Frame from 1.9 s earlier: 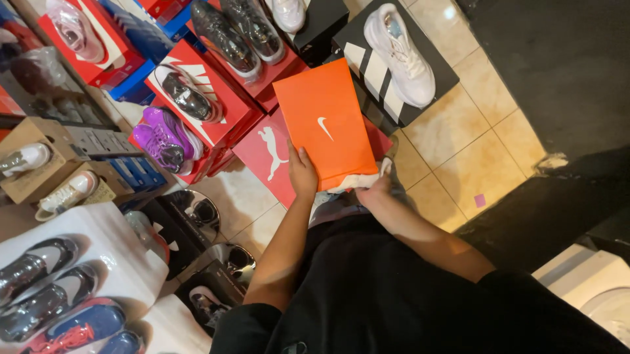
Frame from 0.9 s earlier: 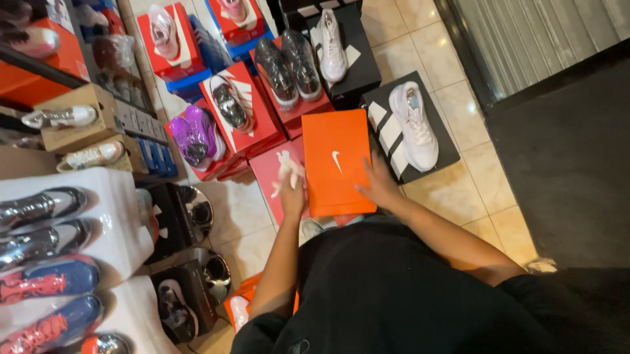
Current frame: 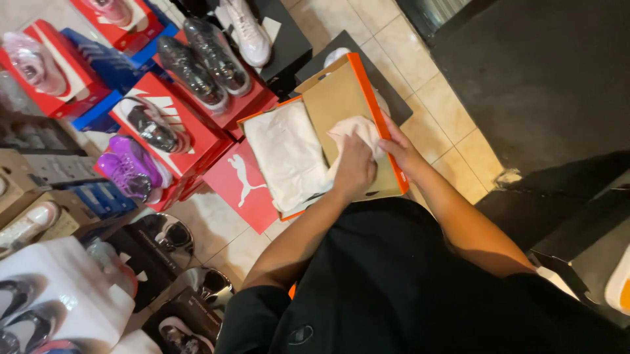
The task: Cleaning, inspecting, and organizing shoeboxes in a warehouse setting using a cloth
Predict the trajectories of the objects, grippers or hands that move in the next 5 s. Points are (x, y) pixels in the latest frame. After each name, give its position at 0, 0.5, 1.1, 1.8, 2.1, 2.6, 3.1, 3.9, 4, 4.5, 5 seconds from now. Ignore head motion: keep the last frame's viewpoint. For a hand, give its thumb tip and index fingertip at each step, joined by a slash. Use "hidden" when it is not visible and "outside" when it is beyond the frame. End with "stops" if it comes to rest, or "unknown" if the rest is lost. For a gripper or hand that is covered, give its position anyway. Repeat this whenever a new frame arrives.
orange Nike shoebox: (320, 148) (321, 146) (321, 139) (322, 139) (323, 139) (327, 138) (307, 152) (299, 155) (299, 159) (297, 250) (304, 326)
white cleaning cloth: (354, 136) (357, 144) (361, 155) (366, 153) (340, 91) (331, 95) (293, 207) (329, 232) (335, 227) (336, 316) outside
left hand: (374, 162)/(372, 136) (374, 158)/(382, 140) (370, 172)/(386, 159) (373, 168)/(386, 157) (365, 107)/(362, 86) (352, 114)/(348, 97) (286, 206)/(281, 191) (292, 202)/(287, 210) (288, 202)/(286, 212) (291, 303)/(293, 302) outside
right hand: (376, 144)/(378, 111) (392, 136)/(388, 112) (397, 128)/(389, 105) (395, 127)/(385, 106) (392, 127)/(382, 105) (395, 131)/(386, 104) (353, 161)/(345, 127) (297, 131)/(292, 108) (296, 137)/(290, 118) (289, 242)/(265, 220) (288, 311)/(268, 299)

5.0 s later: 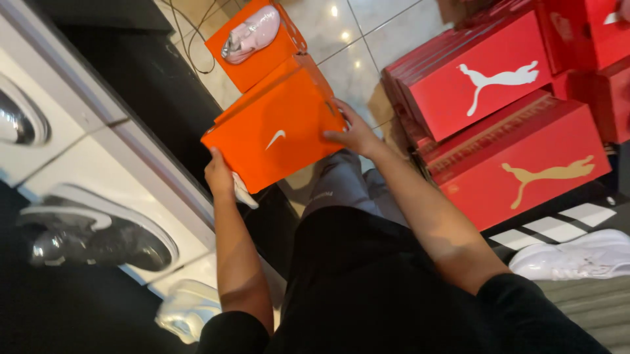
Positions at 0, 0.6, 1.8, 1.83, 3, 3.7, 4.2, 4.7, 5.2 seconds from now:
orange Nike shoebox: (277, 136) (264, 127) (240, 99) stops
white cleaning cloth: (242, 192) (242, 179) (456, 196) (473, 196) (487, 76) (482, 88) (591, 240) (517, 203) (552, 188)
red Puma shoebox with white logo: (482, 77) (482, 77) (482, 77) (482, 77) (471, 66) (474, 23) (584, 179) (544, 198) (522, 200)
left hand: (214, 145)/(225, 152) (216, 139)/(226, 143) (450, 174)/(457, 161) (464, 176)/(471, 160) (459, 60)/(450, 41) (453, 22)/outside (593, 172)/(575, 139) (596, 175)/(623, 163) (605, 171)/(602, 160)
right hand: (322, 135)/(330, 98) (303, 119)/(314, 86) (434, 217)/(465, 174) (449, 213)/(483, 176) (472, 83)/(490, 83) (471, 95)/(495, 87) (567, 231)/(595, 251) (499, 193)/(506, 199) (562, 158)/(584, 178)

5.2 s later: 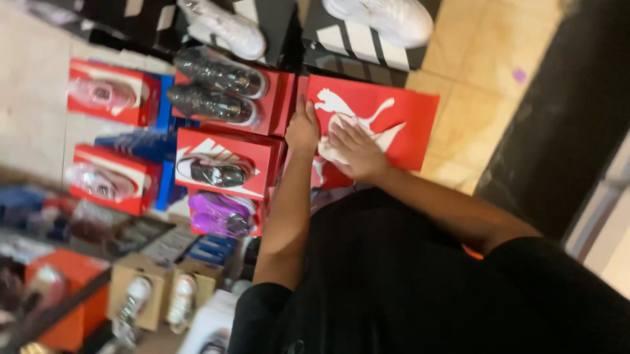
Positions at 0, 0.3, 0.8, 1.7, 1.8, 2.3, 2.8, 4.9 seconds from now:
white cleaning cloth: (352, 140) (396, 100) (413, 89) (362, 91) (341, 117) (344, 114) (367, 123) (308, 152)
red Puma shoebox with white logo: (369, 123) (364, 123) (368, 122) (366, 121) (371, 120) (367, 122) (365, 122) (358, 112)
left hand: (312, 103)/(303, 96) (317, 106)/(306, 96) (318, 101)/(299, 86) (314, 100)/(305, 87) (311, 99)/(308, 88) (311, 98)/(304, 86) (313, 99)/(305, 89) (299, 99)/(291, 84)
right hand: (335, 159)/(333, 131) (380, 103)/(391, 85) (400, 77)/(416, 80) (340, 92)/(343, 84) (320, 117)/(319, 97) (332, 123)/(330, 98) (352, 128)/(349, 108) (305, 145)/(296, 146)

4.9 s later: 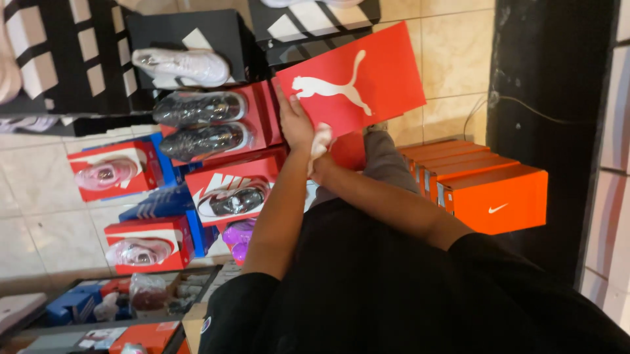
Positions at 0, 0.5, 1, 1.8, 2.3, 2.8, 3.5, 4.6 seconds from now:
white cleaning cloth: (320, 145) (356, 155) (290, 108) (269, 155) (333, 4) (291, 17) (386, 1) (268, 198)
red Puma shoebox with white logo: (351, 84) (356, 79) (356, 83) (347, 106) (342, 71) (342, 75) (335, 69) (358, 91)
left hand: (291, 97)/(277, 87) (363, 171)/(355, 142) (289, 96)/(277, 92) (265, 143)/(252, 140) (350, 15)/outside (328, 32)/(313, 12) (396, 23)/outside (269, 178)/(261, 184)
right hand: (315, 139)/(307, 144) (353, 133)/(338, 142) (385, 87)/(411, 36) (410, 89)/(411, 72) (405, 39)/(413, 0) (408, 59)/outside (403, 60)/(402, 1) (444, 64)/(424, 47)

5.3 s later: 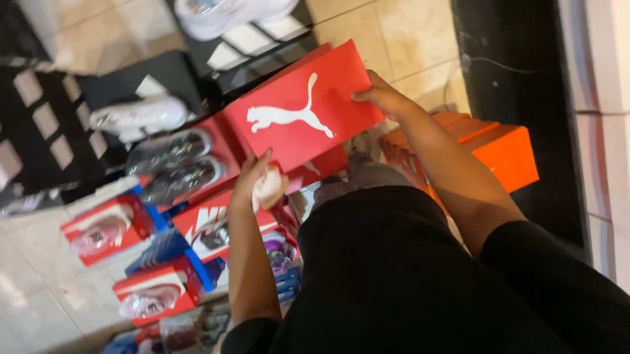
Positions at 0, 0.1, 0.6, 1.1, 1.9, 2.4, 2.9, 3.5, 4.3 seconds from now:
white cleaning cloth: (268, 187) (302, 175) (390, 127) (378, 133) (377, 148) (382, 139) (381, 134) (313, 171) (303, 233)
red Puma shoebox with white logo: (303, 108) (351, 92) (433, 78) (400, 102) (393, 117) (396, 118) (397, 103) (399, 92) (399, 92)
red Puma shoebox with white logo: (317, 169) (317, 169) (317, 169) (317, 169) (317, 169) (317, 169) (317, 169) (327, 162) (330, 190)
left hand: (270, 151)/(256, 149) (309, 137)/(296, 135) (399, 99)/(391, 101) (379, 117)/(377, 119) (375, 133)/(374, 141) (380, 126)/(380, 133) (375, 119)/(373, 122) (306, 151)/(302, 158) (294, 214)/(287, 209)
right hand: (345, 95)/(352, 69) (405, 67)/(399, 60) (477, 53)/(480, 56) (423, 80)/(424, 78) (419, 103)/(423, 100) (422, 110)/(428, 104) (402, 86)/(413, 79) (339, 134)/(344, 125) (364, 176)/(366, 160)

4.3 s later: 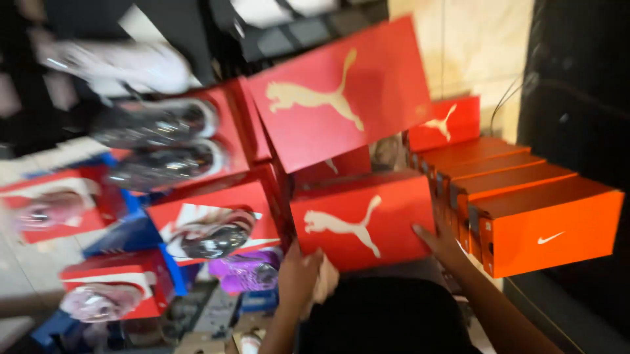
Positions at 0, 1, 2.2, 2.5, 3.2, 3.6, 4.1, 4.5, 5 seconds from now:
white cleaning cloth: (325, 278) (360, 158) (365, 67) (316, 59) (303, 113) (343, 67) (396, 68) (450, 91) (438, 132)
red Puma shoebox with white logo: (362, 224) (374, 108) (356, 100) (358, 99) (363, 98) (364, 97) (358, 102) (360, 102) (354, 95)
left hand: (319, 252)/(308, 242) (310, 124)/(301, 95) (273, 107)/(257, 91) (275, 104)/(257, 93) (272, 101)/(260, 86) (272, 98)/(263, 81) (272, 105)/(262, 88) (274, 102)/(264, 87) (291, 91)/(261, 85)
right hand: (415, 225)/(419, 202) (410, 173)/(433, 64) (349, 77)/(329, 42) (276, 60)/(310, 59) (312, 132)/(290, 100) (333, 76)/(317, 44) (389, 67)/(382, 48) (450, 76)/(453, 58) (435, 106)/(441, 96)

